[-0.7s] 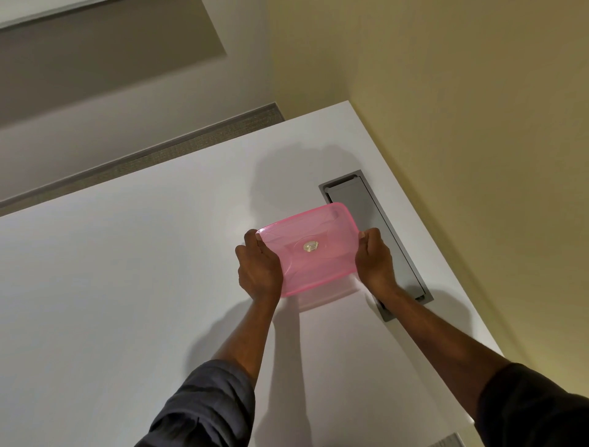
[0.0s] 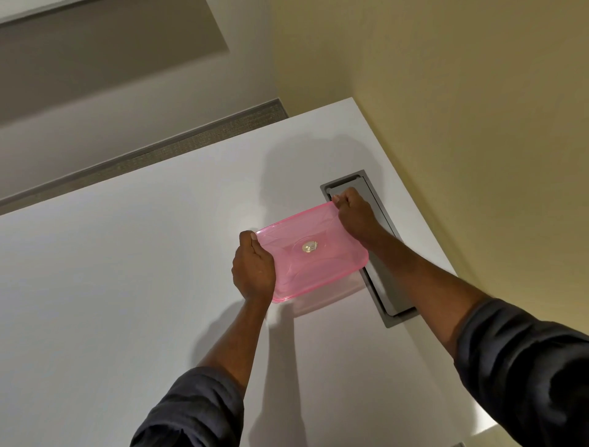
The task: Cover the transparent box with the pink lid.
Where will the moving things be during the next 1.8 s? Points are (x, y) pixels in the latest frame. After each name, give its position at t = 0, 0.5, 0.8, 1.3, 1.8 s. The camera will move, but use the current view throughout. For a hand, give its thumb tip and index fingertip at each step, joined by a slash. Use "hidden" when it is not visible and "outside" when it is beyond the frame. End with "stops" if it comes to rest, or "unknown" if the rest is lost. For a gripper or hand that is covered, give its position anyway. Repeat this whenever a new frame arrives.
left hand: (247, 241)/(254, 243) (249, 240)/(253, 236) (290, 248)/(271, 227) (296, 252)/(271, 227) (272, 263)/(245, 237)
right hand: (338, 197)/(344, 207) (344, 205)/(346, 213) (342, 211)/(340, 208) (320, 248)/(336, 207) (313, 254)/(329, 210)

